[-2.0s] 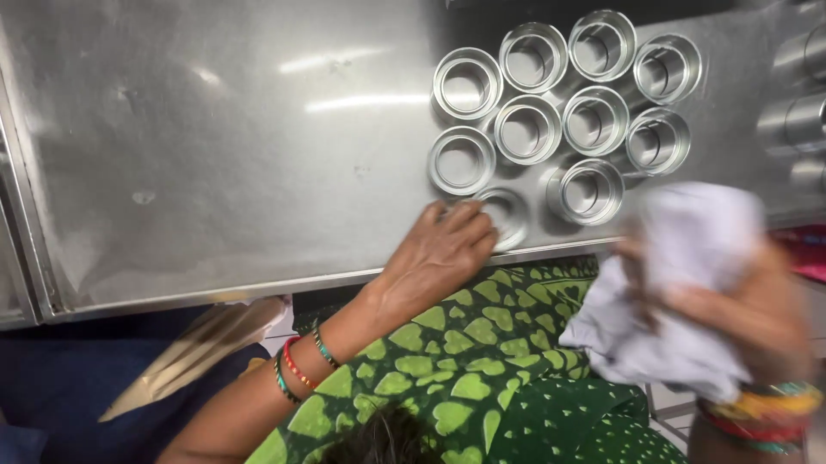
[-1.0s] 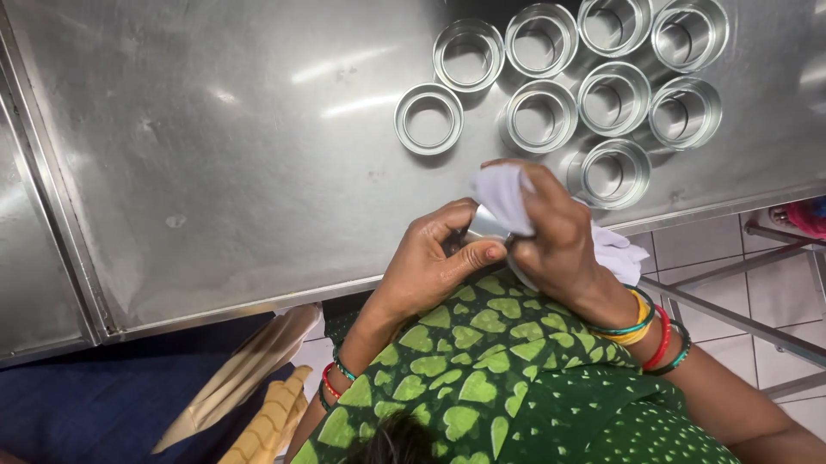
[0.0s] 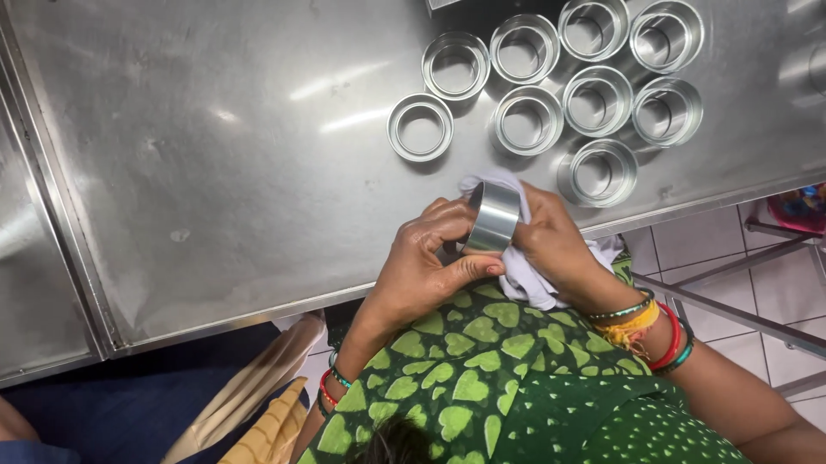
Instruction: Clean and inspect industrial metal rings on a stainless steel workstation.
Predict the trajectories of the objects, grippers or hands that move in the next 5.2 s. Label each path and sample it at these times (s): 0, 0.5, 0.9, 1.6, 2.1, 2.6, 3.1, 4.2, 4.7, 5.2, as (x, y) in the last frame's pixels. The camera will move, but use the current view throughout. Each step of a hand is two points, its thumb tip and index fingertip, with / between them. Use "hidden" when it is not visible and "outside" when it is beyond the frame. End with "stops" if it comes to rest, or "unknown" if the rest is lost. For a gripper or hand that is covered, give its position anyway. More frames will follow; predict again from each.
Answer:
white cloth: (529, 245) (536, 204) (522, 225) (496, 226) (525, 228) (504, 225) (519, 252) (526, 230) (538, 224) (528, 265)
metal ring: (492, 217) (449, 205) (412, 212) (161, 233) outside stops
metal ring: (421, 128) (421, 128) (421, 128) (421, 128) (450, 187) (482, 229) (492, 215) outside stops
metal ring: (456, 66) (456, 66) (456, 66) (456, 66) (456, 66) (456, 66) (456, 66) (456, 66) (442, 176) (498, 230)
left hand: (505, 273)/(494, 247) (451, 228)/(449, 185) (460, 206)/(442, 140) (323, 213)/(343, 175) (454, 215)/(447, 191) (492, 266)/(494, 239) (494, 269)/(484, 243) (348, 179)/(352, 128) (460, 216)/(452, 187) (503, 284)/(500, 250)
right hand: (487, 219)/(474, 194) (496, 215)/(507, 153) (482, 228)/(493, 172) (470, 236)/(480, 170) (500, 235)/(488, 209) (503, 225)/(485, 180) (497, 211)/(481, 183) (499, 222)/(504, 173) (517, 207)/(525, 171) (506, 238)/(482, 198)

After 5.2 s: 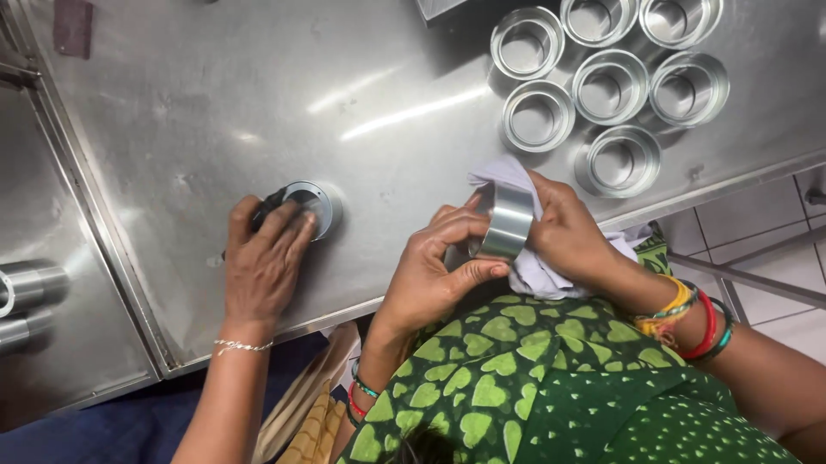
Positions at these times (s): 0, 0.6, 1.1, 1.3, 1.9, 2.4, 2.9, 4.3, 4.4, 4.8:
white cloth: (539, 251) (527, 235) (524, 219) (528, 218) (565, 223) (540, 225) (520, 210) (543, 223) (542, 226) (571, 210)
metal ring: (503, 219) (479, 210) (434, 201) (429, 209) (21, 249) stops
metal ring: (537, 116) (537, 116) (537, 116) (537, 116) (537, 116) (466, 228) (496, 221) (307, 200) stops
metal ring: (527, 44) (527, 44) (527, 44) (527, 44) (527, 44) (527, 44) (527, 44) (527, 44) (527, 44) (478, 144)
left hand: (511, 273)/(505, 240) (503, 261)/(489, 233) (455, 207)/(428, 129) (422, 204)/(416, 167) (489, 192)/(519, 135) (487, 236)/(482, 211) (509, 261)/(507, 238) (350, 178)/(368, 140) (408, 150)/(436, 101) (490, 185)/(486, 161)
right hand: (515, 226)/(485, 189) (504, 208)/(489, 180) (487, 229)/(497, 171) (495, 215)/(496, 164) (543, 223)/(544, 172) (493, 230)/(477, 209) (523, 213)/(495, 174) (518, 218)/(515, 173) (515, 221)/(513, 184) (549, 193)/(551, 157)

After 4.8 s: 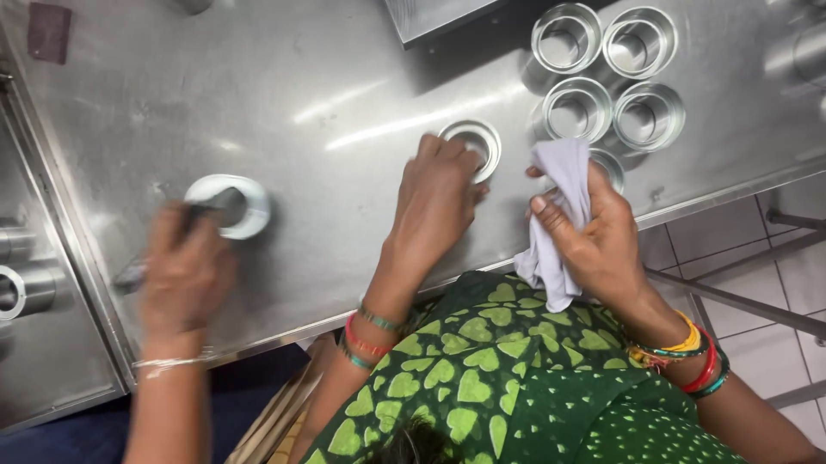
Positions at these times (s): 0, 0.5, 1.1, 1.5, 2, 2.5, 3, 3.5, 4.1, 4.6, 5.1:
white cloth: (555, 219) (524, 257) (527, 215) (518, 227) (530, 247) (558, 225) (626, 212) (538, 255) (530, 244) (526, 242) (521, 251)
metal ring: (469, 152) (493, 218) (487, 204) (459, 185) (476, 179) (396, 196) (324, 212) (324, 212) hidden hidden hidden
metal ring: (603, 171) (603, 171) (603, 171) (603, 171) (603, 171) (603, 171) (530, 201) (504, 218) (502, 208) (465, 186) (461, 201)
left hand: (478, 193)/(475, 169) (493, 266)/(492, 235) (493, 256)/(480, 225) (462, 203)/(447, 145) (458, 194)/(448, 160) (360, 210)/(377, 171) (512, 237)/(528, 228) (503, 270)/(500, 245) (499, 261)/(497, 235) (463, 223)/(462, 176) (455, 194)/(429, 167)
right hand: (535, 203)/(538, 168) (493, 227)/(474, 189) (507, 206)/(499, 163) (481, 226)/(492, 175) (507, 191)/(493, 193) (529, 214)/(529, 167) (605, 195)/(609, 153) (503, 225)/(487, 191) (507, 213)/(492, 183) (498, 214)/(493, 175) (490, 225)/(488, 202)

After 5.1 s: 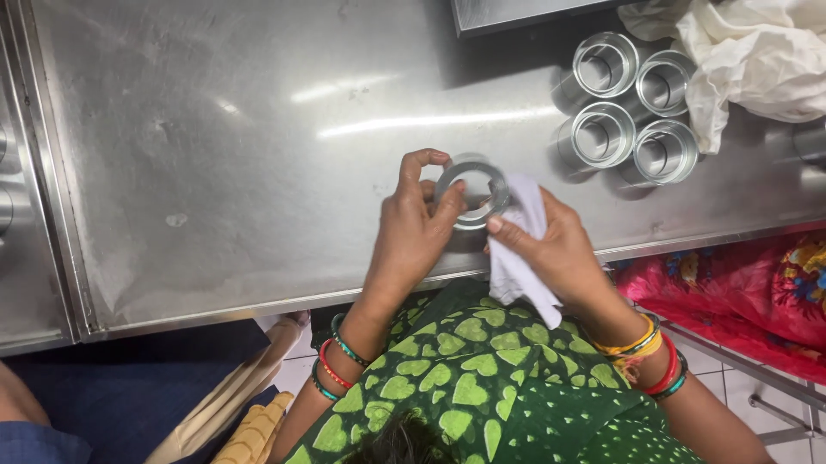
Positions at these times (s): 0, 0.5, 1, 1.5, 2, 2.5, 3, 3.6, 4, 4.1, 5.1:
white cloth: (521, 251) (578, 231) (629, 226) (545, 243) (543, 234) (548, 246) (551, 242) (613, 239) (610, 234) (569, 215) (576, 243)
metal ring: (471, 193) (328, 190) (328, 190) (328, 190) hidden hidden hidden hidden hidden hidden hidden
metal ring: (601, 135) (601, 135) (528, 172) (526, 215) (518, 198) (498, 177) (471, 187) (360, 177) stops
metal ring: (604, 66) (604, 66) (604, 66) (604, 66) (604, 66) (604, 66) (604, 66) (604, 66) (507, 203) (528, 207) (528, 169)
left hand: (469, 184)/(443, 155) (389, 182)/(425, 133) (518, 216)/(526, 204) (530, 258)/(532, 227) (520, 252)/(507, 218) (499, 187)/(486, 131) (468, 175)/(457, 151) (576, 132)/(616, 82) (541, 219)/(540, 193) (534, 251)/(539, 221) (512, 212)/(513, 126)
right hand: (496, 221)/(494, 199) (551, 212)/(563, 163) (615, 201)/(635, 162) (524, 218)/(512, 179) (530, 210)/(522, 188) (521, 221)/(531, 185) (530, 216)/(527, 187) (596, 208)/(607, 167) (581, 209)/(581, 180) (558, 217)/(553, 164) (546, 216)/(562, 172)

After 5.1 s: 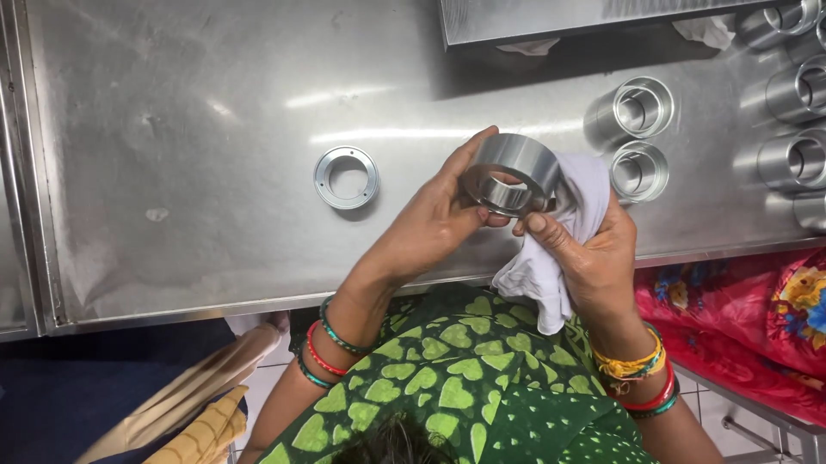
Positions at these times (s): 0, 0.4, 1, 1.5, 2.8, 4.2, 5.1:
white cloth: (555, 245) (533, 256) (651, 246) (623, 224) (562, 249) (567, 234) (527, 265)
metal ring: (511, 174) (491, 179) (396, 159) (396, 159) (396, 159) (396, 159) hidden
metal ring: (636, 171) (636, 171) (636, 171) (490, 187) (514, 184) (322, 151) hidden
metal ring: (640, 108) (640, 108) (640, 108) (640, 108) (640, 108) (508, 216) (514, 223)
left hand: (494, 214)/(498, 132) (470, 174)/(460, 141) (532, 180)/(576, 143) (506, 229)/(500, 201) (492, 221)/(500, 128) (522, 239)/(513, 219) (514, 276)/(505, 244)
right hand: (526, 218)/(543, 177) (517, 216)/(515, 204) (642, 212)/(663, 176) (602, 208)/(621, 179) (535, 227)/(554, 182) (543, 235)/(549, 202) (515, 231)/(500, 197)

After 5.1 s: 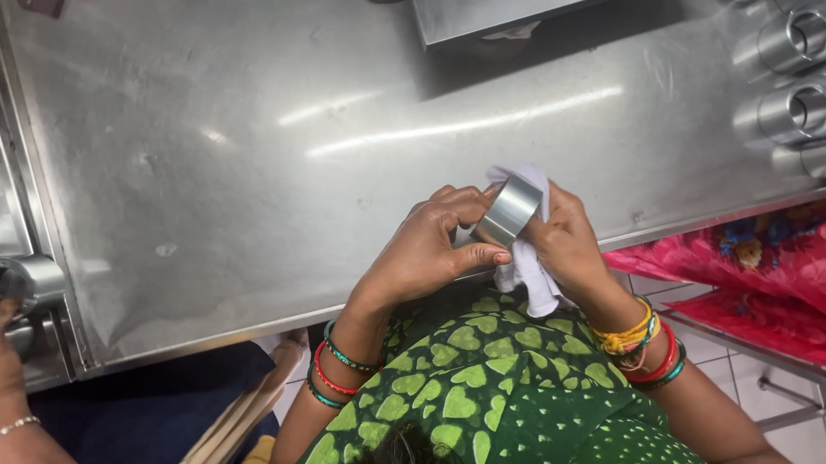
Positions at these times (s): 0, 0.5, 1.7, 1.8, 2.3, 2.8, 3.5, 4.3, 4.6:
white cloth: (527, 251) (525, 252) (518, 230) (512, 230) (523, 219) (535, 269) (533, 271) (535, 265) (562, 225)
metal ring: (508, 210) (508, 217) (508, 219) (499, 224) (508, 224) (518, 207) (519, 206) (524, 199) (510, 178)
left hand: (511, 264)/(500, 233) (511, 274)/(505, 248) (519, 249)/(506, 242) (521, 248)/(509, 243) (520, 254)/(520, 234) (515, 259)/(512, 240) (513, 257)/(513, 238) (516, 253)/(515, 233) (494, 208)/(492, 165)
right hand: (510, 218)/(492, 185) (507, 220)/(491, 189) (507, 221)/(502, 184) (500, 219)/(506, 186) (529, 216)/(512, 175) (511, 216)/(495, 204) (513, 214)/(497, 202) (516, 213)/(501, 187) (530, 206)/(545, 156)

